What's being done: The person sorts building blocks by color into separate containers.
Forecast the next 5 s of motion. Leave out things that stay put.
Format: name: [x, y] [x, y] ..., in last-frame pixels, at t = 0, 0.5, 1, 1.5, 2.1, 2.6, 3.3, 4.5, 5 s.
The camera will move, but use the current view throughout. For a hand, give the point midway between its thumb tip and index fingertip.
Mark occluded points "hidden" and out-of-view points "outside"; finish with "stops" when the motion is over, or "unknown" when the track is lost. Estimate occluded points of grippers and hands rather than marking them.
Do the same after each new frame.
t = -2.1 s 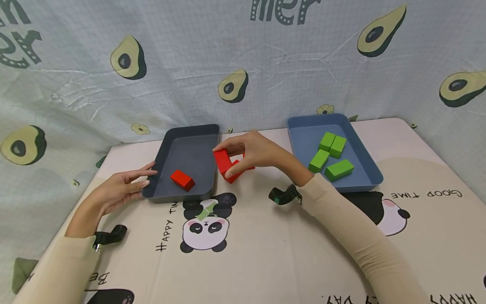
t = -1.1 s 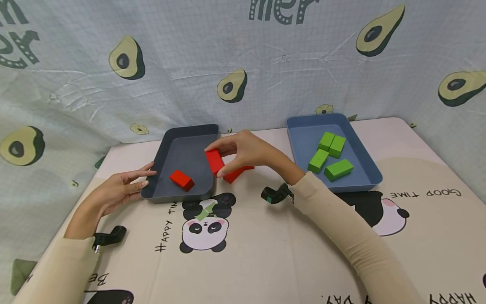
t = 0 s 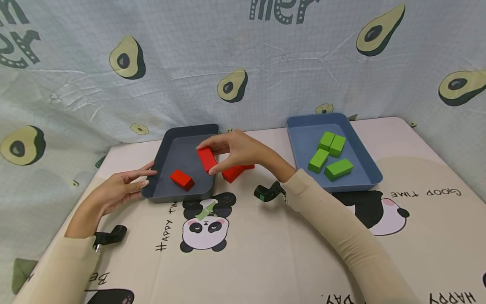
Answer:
red rectangular block: [207, 160] [203, 158] [200, 156] [194, 155] [191, 156] [189, 154] [184, 153] [186, 155] [184, 159]
right hand: [201, 162] [197, 160] [193, 158] [188, 156] [186, 156] [183, 154] [178, 155] [181, 157] [178, 161]

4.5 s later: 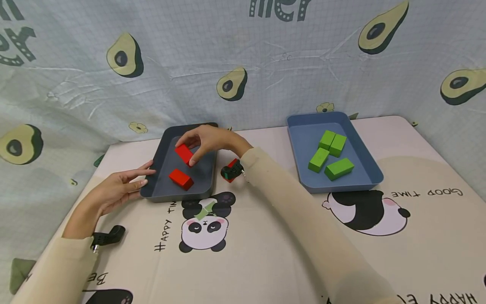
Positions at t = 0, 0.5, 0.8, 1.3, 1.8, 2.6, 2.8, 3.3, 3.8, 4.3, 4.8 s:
red rectangular block: [185, 155] [183, 159] [186, 161] [193, 165] stops
red rectangular block: [248, 160] [248, 160] [248, 160] [248, 160] [248, 160] [248, 160] [248, 160] [248, 160] [249, 158] [251, 155] [247, 142]
right hand: [180, 156] [178, 161] [179, 163] [177, 159] [198, 151] [241, 152] [244, 154] [246, 156] [246, 155] [244, 149] [240, 135]

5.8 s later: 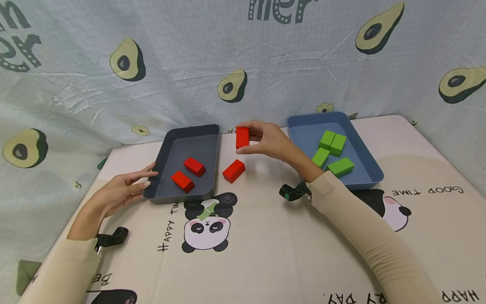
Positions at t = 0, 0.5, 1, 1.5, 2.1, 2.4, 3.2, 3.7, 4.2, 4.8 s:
red rectangular block: [242, 139] [240, 140] [236, 142] [231, 144] [228, 144] [227, 145] [228, 145] [226, 146] [224, 149] [218, 156]
right hand: [234, 140] [232, 142] [228, 144] [223, 145] [220, 147] [219, 147] [219, 147] [218, 149] [216, 151] [210, 158]

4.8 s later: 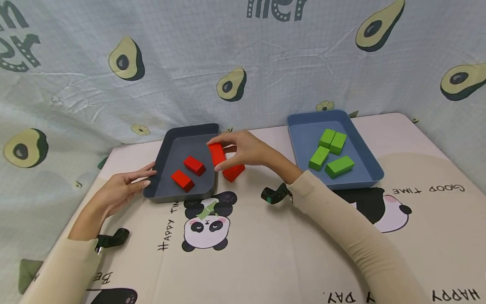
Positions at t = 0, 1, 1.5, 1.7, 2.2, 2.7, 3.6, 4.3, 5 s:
red rectangular block: [217, 155] [212, 157] [205, 160] [203, 162] [197, 167] [195, 168] [194, 176] [193, 172] [189, 169]
right hand: [209, 157] [204, 159] [197, 163] [194, 164] [190, 171] [187, 171] [188, 180] [188, 175] [184, 173]

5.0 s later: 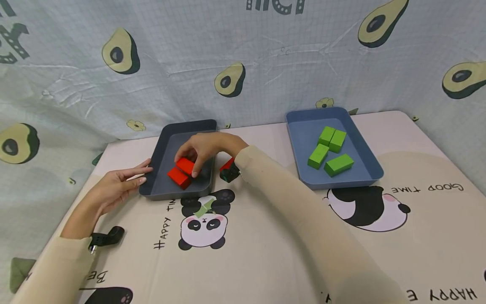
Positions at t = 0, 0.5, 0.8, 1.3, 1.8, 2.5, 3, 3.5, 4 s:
right hand: [181, 170] [181, 173] [179, 172] [198, 164] [230, 159] [232, 165] stops

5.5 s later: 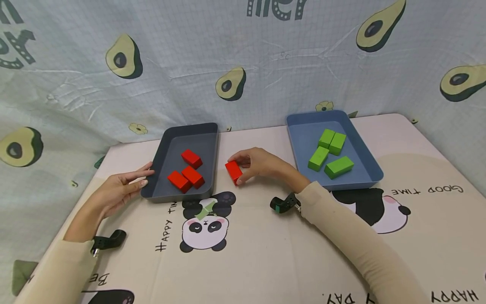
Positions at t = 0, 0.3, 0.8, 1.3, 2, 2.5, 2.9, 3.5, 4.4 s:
red rectangular block: [234, 172] [232, 172] [230, 171] [226, 170] [225, 169] [223, 169] [222, 169] [220, 168] [216, 168]
right hand: [230, 173] [228, 172] [226, 172] [223, 171] [221, 169] [218, 169] [217, 169] [215, 169] [212, 169]

